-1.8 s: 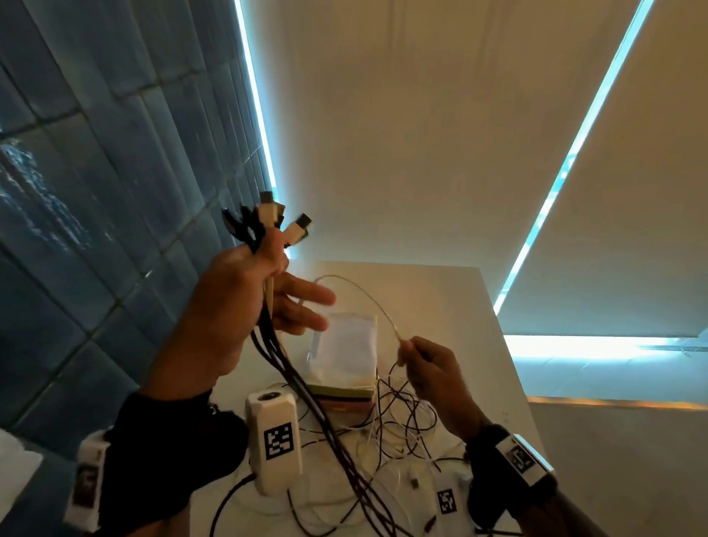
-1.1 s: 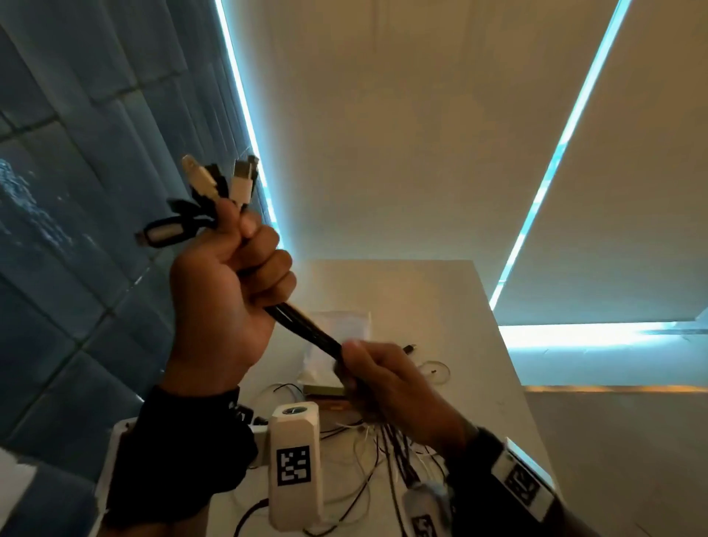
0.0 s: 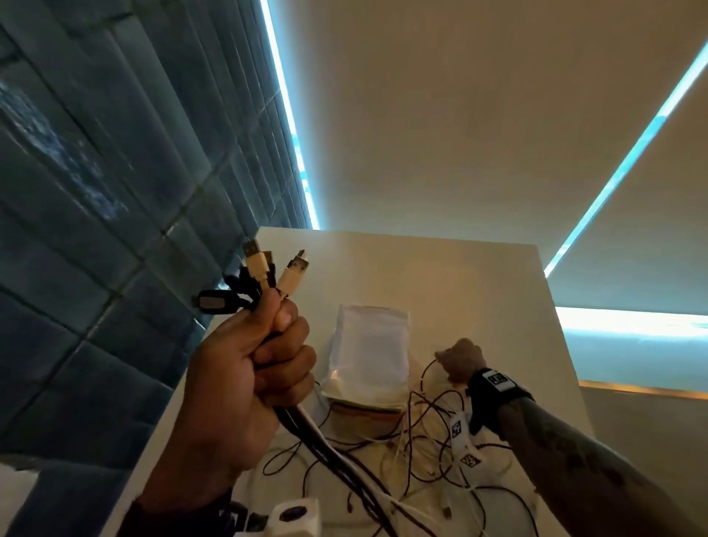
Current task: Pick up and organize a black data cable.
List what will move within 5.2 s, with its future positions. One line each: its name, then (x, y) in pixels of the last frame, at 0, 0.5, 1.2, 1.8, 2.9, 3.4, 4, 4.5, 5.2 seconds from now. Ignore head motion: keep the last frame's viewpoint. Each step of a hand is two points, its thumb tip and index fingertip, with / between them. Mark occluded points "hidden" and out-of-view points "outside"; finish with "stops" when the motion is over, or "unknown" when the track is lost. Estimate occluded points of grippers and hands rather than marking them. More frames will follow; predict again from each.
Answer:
bundle of black and white cables: (297, 421) (297, 408) (321, 458) (306, 443) (294, 431) (293, 462) (300, 441) (290, 464) (289, 431)
black data cable: (424, 404) (428, 388) (345, 429) (361, 474) (363, 499) (372, 509) (367, 372) (363, 503) (376, 344)
left hand: (269, 294)/(278, 331) (275, 293)/(287, 327) (326, 313)/(341, 362) (307, 266)/(299, 334) (257, 263)/(294, 330) (278, 292)/(314, 329) (285, 304)/(311, 340) (261, 285)/(282, 338) (275, 286)/(298, 321)
right hand: (433, 353)/(445, 363) (427, 332)/(428, 340) (358, 390)/(361, 410) (373, 401)/(368, 427) (376, 430)/(376, 459) (382, 425)/(380, 448) (388, 372)/(385, 391) (377, 420)/(369, 440) (404, 346)/(394, 357)

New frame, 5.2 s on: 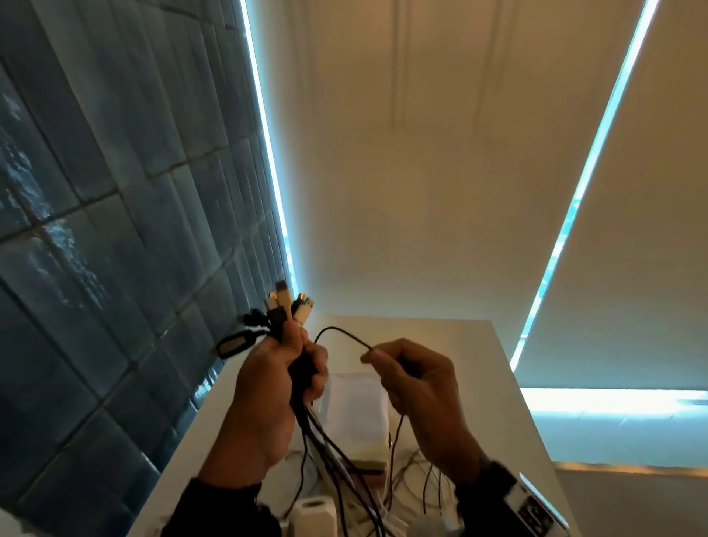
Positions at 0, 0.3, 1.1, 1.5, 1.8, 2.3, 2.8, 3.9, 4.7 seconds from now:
bundle of black and white cables: (302, 412) (308, 404) (299, 428) (307, 393) (298, 406) (280, 424) (302, 410) (286, 433) (272, 423)
black data cable: (354, 338) (336, 395) (353, 376) (344, 389) (350, 423) (345, 423) (328, 395) (324, 355) (329, 430)
left hand: (295, 320)/(309, 339) (289, 317)/(311, 330) (302, 328)/(311, 346) (289, 311)/(304, 334) (296, 311)/(303, 341) (286, 321)/(290, 351) (290, 326)/(307, 339) (277, 336)/(295, 332) (263, 314)/(269, 346)
right hand: (372, 354)/(367, 362) (348, 406)/(344, 421) (373, 373)/(368, 391) (356, 395)/(351, 419) (364, 428)/(364, 450) (379, 419)/(375, 433) (336, 397)/(333, 408) (342, 372)/(333, 379) (356, 447)/(352, 464)

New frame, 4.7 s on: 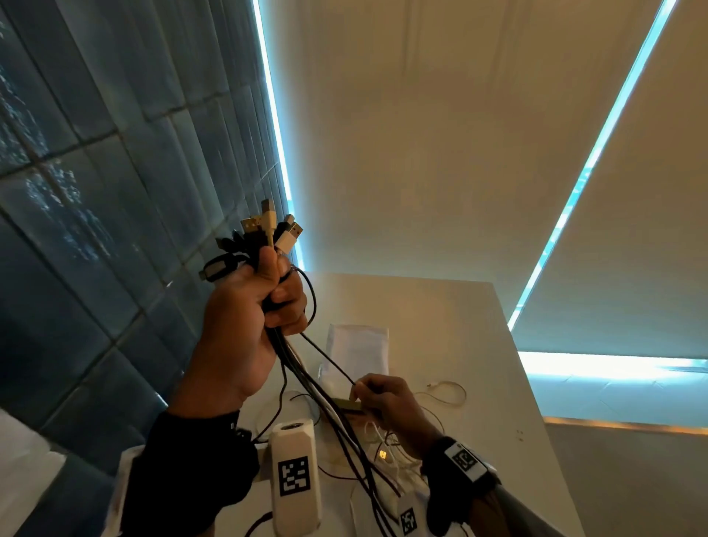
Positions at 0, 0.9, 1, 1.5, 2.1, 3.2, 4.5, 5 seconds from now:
bundle of black and white cables: (282, 349) (290, 340) (288, 340) (282, 356) (297, 351) (289, 367) (274, 365) hidden
black data cable: (334, 364) (320, 339) (327, 347) (342, 364) (320, 322) (321, 288) (435, 386) hidden
left hand: (272, 246)/(278, 277) (267, 242)/(281, 266) (270, 243)/(283, 267) (271, 259)/(281, 282) (279, 259)/(300, 273) (277, 274)/(297, 273) (267, 267)/(283, 266) unknown
right hand: (358, 385)/(354, 399) (329, 354)/(321, 363) (338, 360)/(329, 372) (370, 379)/(363, 388) (328, 330)/(318, 334) (340, 303)/(329, 311) (619, 458)/(610, 472) unknown

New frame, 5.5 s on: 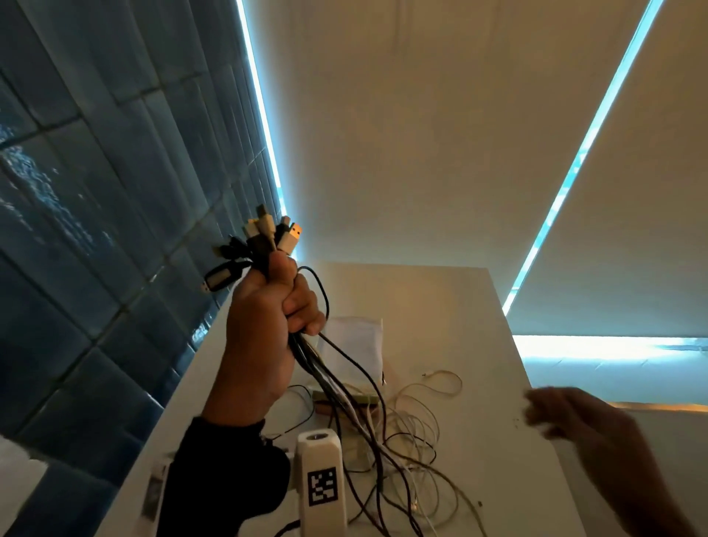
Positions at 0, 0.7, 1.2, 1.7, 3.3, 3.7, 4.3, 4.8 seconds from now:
bundle of black and white cables: hidden hidden hidden hidden (291, 347) (271, 377) (261, 399) (280, 387)
thin black data cable: (412, 437) (412, 437) (412, 437) (412, 437) (412, 437) (412, 437) (380, 448) (392, 433)

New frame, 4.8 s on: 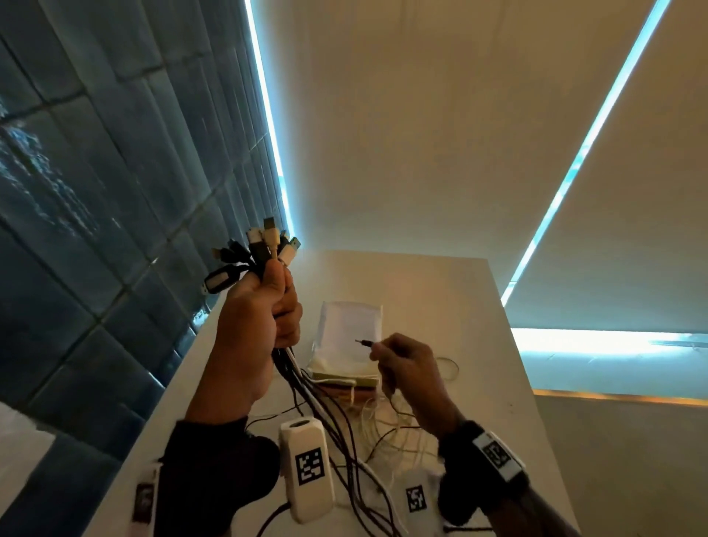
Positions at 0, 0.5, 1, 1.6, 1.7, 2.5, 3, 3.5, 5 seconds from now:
bundle of black and white cables: (285, 361) (319, 369) (321, 344) (290, 349) (290, 354) (297, 322) (282, 341) (293, 342) (275, 324)
thin black data cable: (393, 407) (387, 395) (340, 317) (350, 359) (354, 331) (347, 334) (342, 358) (323, 281) (412, 334)
left hand: (279, 259)/(285, 286) (344, 276)/(341, 299) (312, 264)/(324, 278) (282, 247)/(286, 266) (286, 256)/(290, 274) (269, 225)/(278, 248) (255, 233)/(262, 262) (280, 252)/(294, 264) (253, 225)/(262, 248)
right hand: (376, 347)/(374, 362) (354, 297)/(344, 309) (352, 318)/(338, 341) (384, 374)/(380, 394) (390, 351)/(382, 366) (370, 355)/(365, 371) (376, 368)/(372, 381) (333, 284)/(327, 296) (527, 372)/(516, 384)

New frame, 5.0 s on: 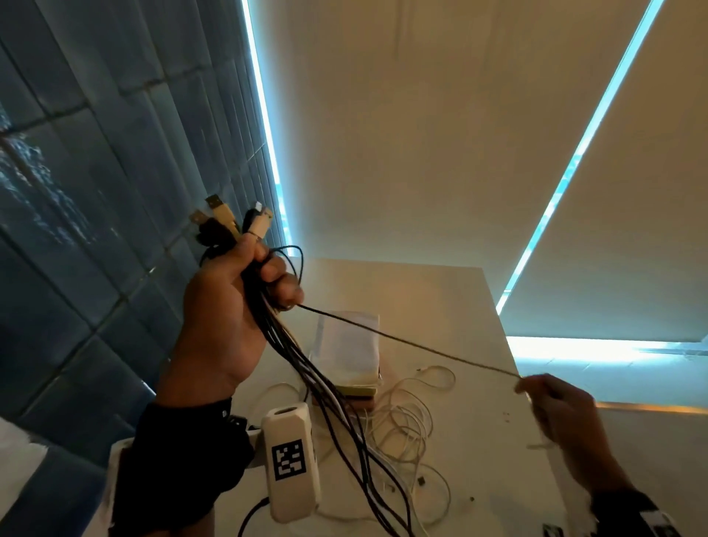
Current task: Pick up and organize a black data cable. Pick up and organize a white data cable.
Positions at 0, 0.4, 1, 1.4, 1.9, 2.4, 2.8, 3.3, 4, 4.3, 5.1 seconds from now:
bundle of black and white cables: (277, 334) (298, 334) (331, 334) (352, 334) (318, 343) (306, 351) (296, 355) (333, 364) (350, 366) (338, 346) (317, 366)
white data cable: (404, 423) (404, 423) (404, 423) (404, 423) (404, 423) (404, 423) (421, 428) (437, 412) (412, 418) (360, 325) (375, 384)

